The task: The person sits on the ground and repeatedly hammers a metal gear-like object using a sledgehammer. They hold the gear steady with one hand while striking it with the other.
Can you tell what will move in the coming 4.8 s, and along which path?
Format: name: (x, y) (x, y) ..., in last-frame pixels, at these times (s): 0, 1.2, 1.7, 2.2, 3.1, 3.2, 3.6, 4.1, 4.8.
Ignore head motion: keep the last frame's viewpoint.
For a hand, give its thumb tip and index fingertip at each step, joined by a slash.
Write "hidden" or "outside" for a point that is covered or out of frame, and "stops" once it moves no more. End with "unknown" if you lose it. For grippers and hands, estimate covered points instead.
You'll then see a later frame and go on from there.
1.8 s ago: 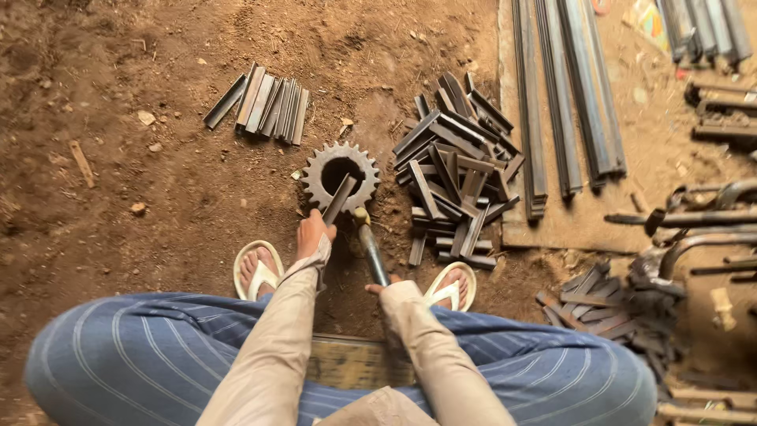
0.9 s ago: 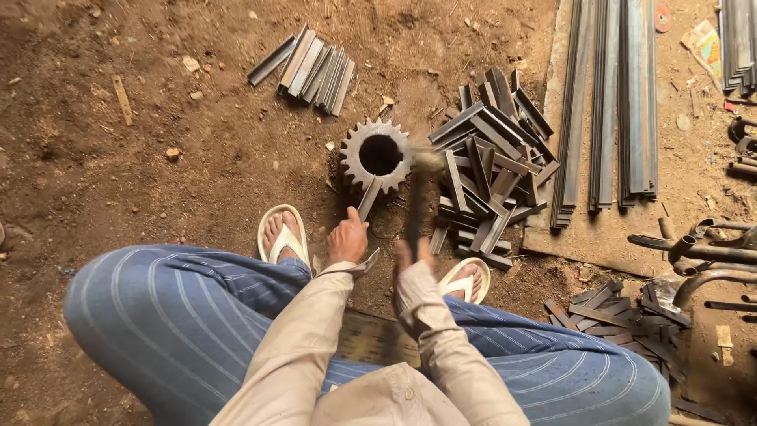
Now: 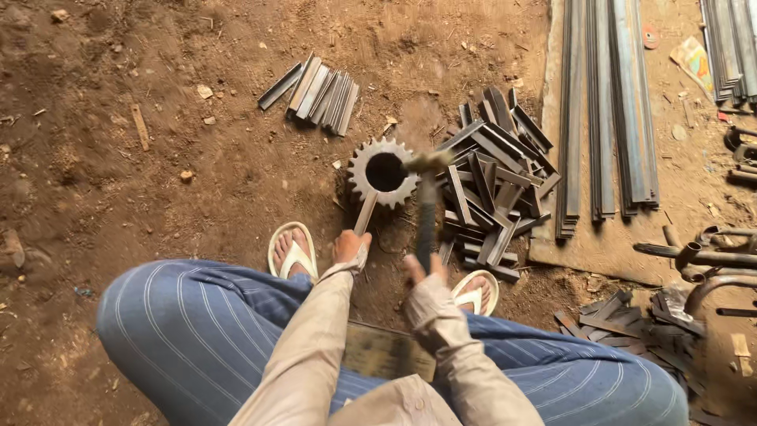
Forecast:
ball-peen hammer: (427, 207) (419, 217) (415, 218) (482, 181) (603, 182) (529, 200) (466, 191) (398, 223) (421, 220)
short angle iron piece: (364, 217) (373, 203) (373, 171) (367, 213) (366, 213) (367, 212) (366, 213) (363, 211) (381, 171)
left hand: (367, 233)/(356, 238) (391, 219)/(378, 230) (371, 177)/(391, 168) (372, 233)/(358, 231) (372, 230)/(360, 232) (370, 230)/(360, 231) (366, 232)/(359, 232) (364, 231)/(356, 233) (380, 184)/(384, 181)
right hand: (405, 248)/(409, 249) (414, 263)/(418, 273) (409, 263)/(418, 270) (435, 249)/(434, 249) (470, 237)/(475, 234) (431, 243)/(443, 241) (437, 258)/(448, 260) (398, 263)/(409, 260) (423, 277)/(432, 288)

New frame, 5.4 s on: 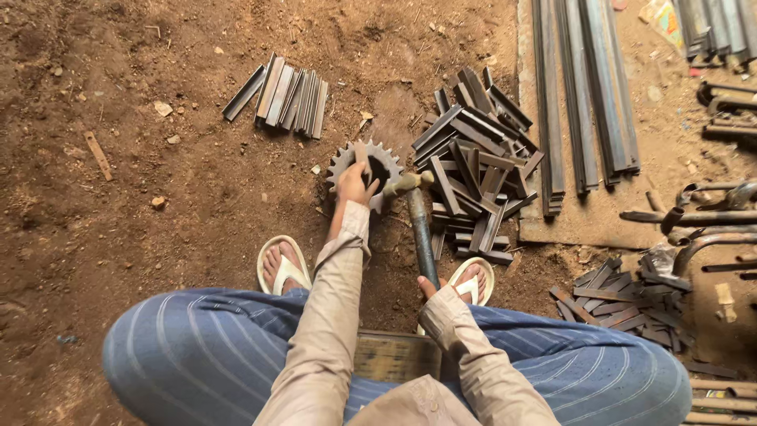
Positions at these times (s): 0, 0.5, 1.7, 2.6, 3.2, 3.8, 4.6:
ball-peen hammer: (420, 227) (419, 235) (436, 191) (422, 211) (412, 223) stops
short angle iron piece: (362, 166) (363, 173) (366, 184) (366, 181) (365, 171) (373, 162) (363, 175)
left hand: (359, 166)/(362, 164) (365, 193)/(366, 194) (360, 219)/(351, 199) (358, 217)/(354, 202) (361, 180)/(365, 178) (375, 162)/(381, 164) (365, 208)/(352, 203)
right hand: (421, 282)/(421, 291) (414, 290)/(421, 285) (431, 253)/(439, 248) (413, 266)/(425, 265) (415, 274)/(428, 271) stops

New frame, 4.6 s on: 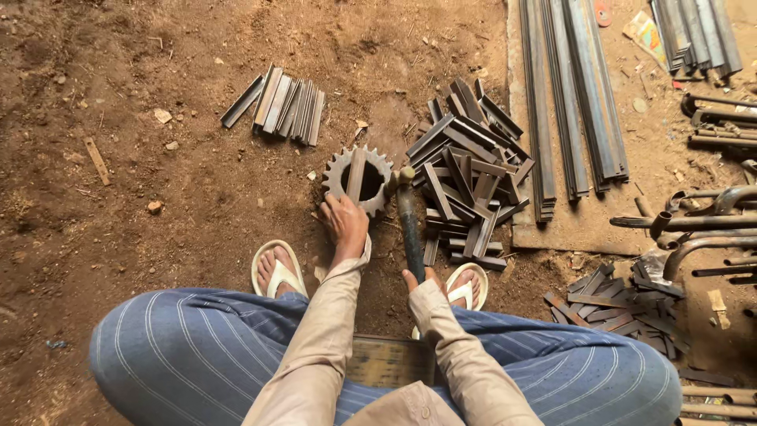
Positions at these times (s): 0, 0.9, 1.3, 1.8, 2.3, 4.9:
ball-peen hammer: (409, 225) (414, 199) (401, 230) (392, 249) (392, 249) hidden
short angle iron piece: (356, 175) (352, 172) (338, 170) (458, 150) (520, 245) (520, 245)
left hand: (358, 208)/(345, 203) (355, 206)/(343, 206) (352, 192)/(339, 192) (449, 178)/(434, 174) (317, 159)/(314, 168) (278, 200)/(256, 188)
right hand: (406, 270)/(418, 274) (405, 262)/(418, 255) (400, 284)/(416, 280) (387, 282)/(402, 263) (410, 305)/(409, 271) unknown

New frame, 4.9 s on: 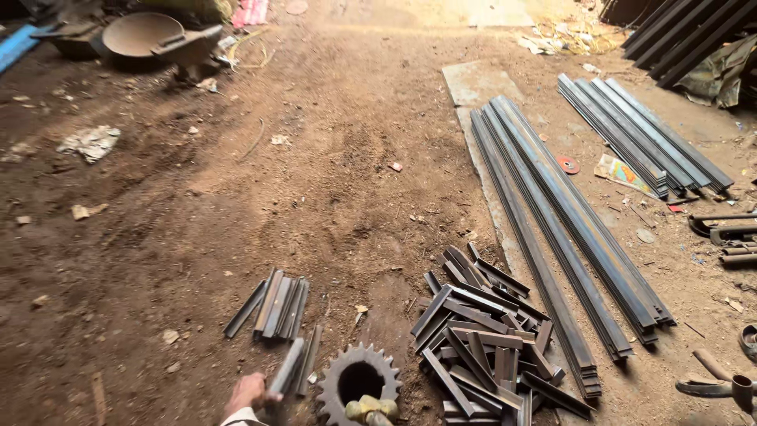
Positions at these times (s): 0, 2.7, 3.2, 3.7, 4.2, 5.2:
short angle iron piece: hidden hidden hidden (284, 411) (354, 420) outside
short rusty angle iron piece: hidden (280, 368) (295, 396) (302, 418) stops
short grey angle iron piece: (285, 368) (303, 383) stops
left hand: (285, 388)/(266, 378) (278, 397)/(271, 388) (289, 407)/(280, 390) (302, 420)/(289, 407) outside outside

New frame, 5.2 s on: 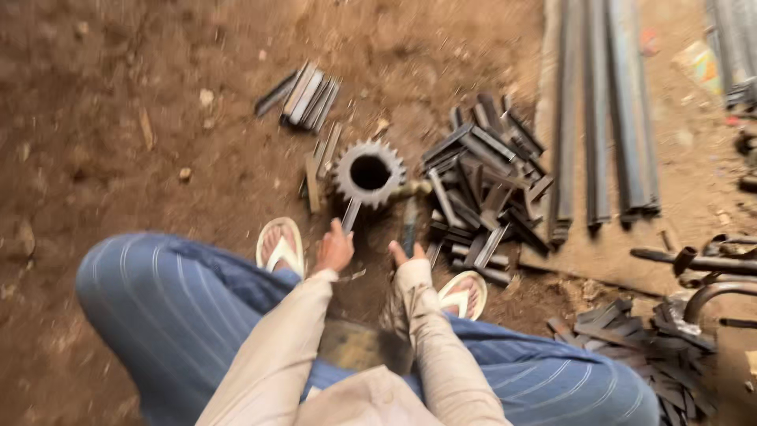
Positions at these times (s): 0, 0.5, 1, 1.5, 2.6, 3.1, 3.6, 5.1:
ball-peen hammer: (409, 220) (459, 205) (395, 216) (374, 213) (375, 212) (386, 217) (385, 221) (456, 178)
short angle iron piece: (350, 217) (357, 221) (359, 221) (359, 213) (359, 217) (360, 217) (380, 151) (362, 216)
left hand: (350, 234)/(336, 228) (357, 231)/(347, 229) (359, 229)/(349, 227) (361, 228)/(349, 226) (361, 230)/(350, 228) (363, 229)/(352, 229) (344, 146)/(365, 152) (365, 231)/(351, 227)
right hand: (390, 244)/(398, 252) (409, 230)/(420, 220) (379, 240)/(386, 243) (371, 240)/(382, 236) (372, 239)/(380, 237) (382, 244)/(385, 252) (381, 247)/(382, 255) (409, 225)/(412, 223)

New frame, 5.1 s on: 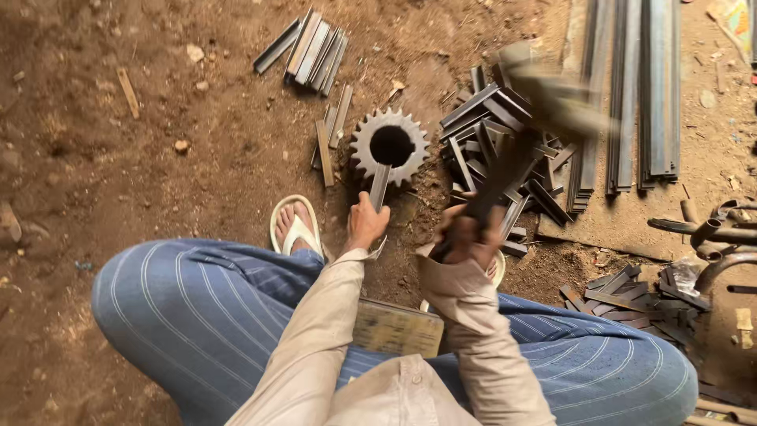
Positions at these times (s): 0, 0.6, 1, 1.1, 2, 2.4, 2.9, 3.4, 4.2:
ball-peen hammer: (511, 160) (446, 169) (393, 188) (394, 191) (426, 193) (426, 193) (428, 193) (471, 177) (428, 192)
short angle iron piece: (378, 189) (376, 192) (377, 190) (377, 192) (388, 136) (395, 130) (395, 142) (398, 138) (398, 132)
left hand: (383, 206)/(366, 201) (382, 204)/(370, 209) (383, 203)/(371, 206) (383, 204)/(370, 206) (391, 148)/(394, 140) (395, 130)/(399, 124) (391, 180)/(388, 157) (392, 180)/(388, 159) (396, 132)/(402, 136)
right hand: (453, 214)/(454, 210) (424, 228)/(422, 232) (400, 224)/(405, 229) (397, 229)/(402, 235) (423, 227)/(426, 238) (423, 225)/(425, 238) (415, 229)/(423, 237) (424, 210)/(429, 207) (424, 226)/(432, 235)

